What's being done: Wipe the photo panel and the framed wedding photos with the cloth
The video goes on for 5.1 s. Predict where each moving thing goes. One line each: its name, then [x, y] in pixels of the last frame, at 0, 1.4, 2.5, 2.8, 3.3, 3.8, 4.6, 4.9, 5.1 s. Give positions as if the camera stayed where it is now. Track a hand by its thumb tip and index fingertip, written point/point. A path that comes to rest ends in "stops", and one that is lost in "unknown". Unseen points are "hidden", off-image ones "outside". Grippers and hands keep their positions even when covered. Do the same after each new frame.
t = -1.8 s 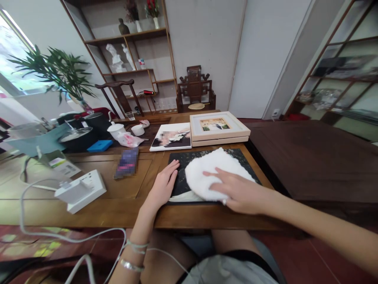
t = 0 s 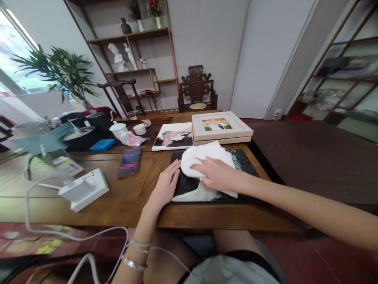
white fluffy cloth: [207, 162] [195, 153] [237, 179] [234, 151] [231, 182] [232, 164] [223, 160] [224, 191] [218, 160]
right hand: [203, 176]/[192, 172] [186, 160]/[181, 161] [256, 205]/[230, 202] [240, 167]/[226, 164] [246, 210]/[224, 206] [238, 187]/[221, 184] [221, 183]/[209, 177] [227, 225]/[210, 217] [213, 179]/[203, 174]

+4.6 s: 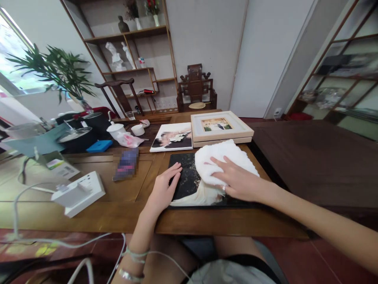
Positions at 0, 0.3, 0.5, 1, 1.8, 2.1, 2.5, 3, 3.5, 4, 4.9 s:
white fluffy cloth: [223, 162] [224, 196] [218, 162] [221, 200] [215, 182] [214, 185] [204, 159] [206, 199] [204, 155] [218, 155] [248, 189]
right hand: [221, 186]/[208, 180] [228, 232]/[210, 223] [213, 183]/[202, 177] [218, 238]/[205, 228] [207, 214]/[195, 204] [207, 217]/[193, 205] [197, 174]/[185, 169] [213, 237]/[199, 231] [190, 161]/[189, 162] [209, 164]/[204, 163] [257, 221]/[240, 219]

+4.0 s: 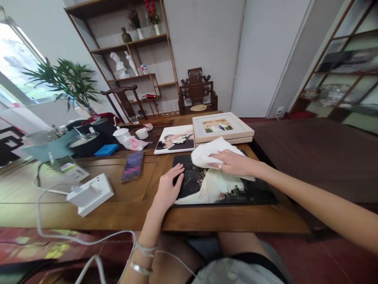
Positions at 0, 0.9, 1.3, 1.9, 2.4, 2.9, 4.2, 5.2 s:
white fluffy cloth: [219, 155] [249, 186] [233, 153] [241, 188] [226, 154] [225, 177] [213, 168] [216, 189]
right hand: [210, 163]/[206, 162] [258, 216]/[242, 215] [230, 167]/[221, 164] [250, 216]/[237, 216] [222, 169]/[214, 167] [230, 203]/[213, 197] [210, 193]/[197, 189] [216, 222]/[204, 217]

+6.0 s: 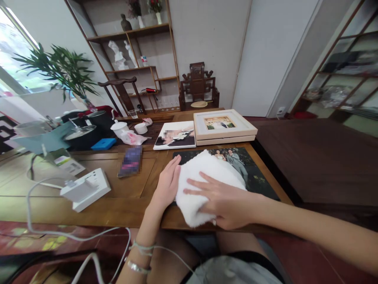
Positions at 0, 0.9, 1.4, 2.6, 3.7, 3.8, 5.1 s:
white fluffy cloth: [208, 187] [198, 152] [240, 151] [242, 157] [250, 177] [254, 188] [229, 154]
left hand: [180, 166]/[184, 158] [184, 171]/[188, 166] stops
right hand: [212, 216]/[197, 214] [183, 159]/[182, 161] [235, 157]/[230, 159] [242, 180]/[231, 177] [254, 202]/[240, 198] [260, 214]/[244, 210] [218, 169]/[211, 166]

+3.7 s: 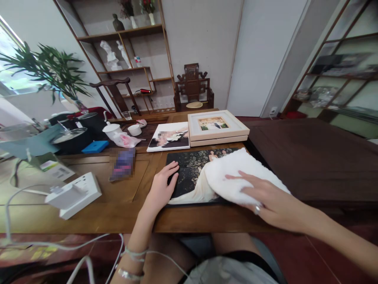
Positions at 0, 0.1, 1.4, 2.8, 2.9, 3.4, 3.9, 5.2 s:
white fluffy cloth: [242, 177] [246, 187] [221, 154] [212, 196] [209, 177] [207, 177] [216, 158] [190, 151]
right hand: [246, 202]/[233, 199] [251, 214]/[236, 210] [211, 170]/[205, 167] [213, 234]/[199, 224] [210, 206]/[196, 198] [199, 206]/[189, 199] [204, 170]/[194, 167] [176, 159]/[175, 160]

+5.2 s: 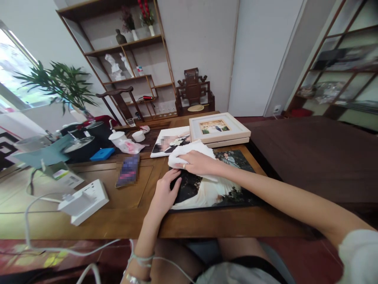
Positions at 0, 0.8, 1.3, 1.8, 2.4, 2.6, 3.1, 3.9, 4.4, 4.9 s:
white fluffy cloth: [192, 155] [240, 165] [235, 163] [239, 172] [229, 152] [229, 155] [231, 183] [222, 184] [217, 183] [210, 164]
right hand: [179, 165]/[177, 165] [241, 185]/[229, 182] [238, 179]/[227, 178] [246, 197]/[233, 195] [230, 166]/[218, 164] [229, 173]/[219, 172] [244, 209]/[227, 207] [230, 215]/[216, 210] [218, 213]/[205, 207] [209, 181]/[198, 180]

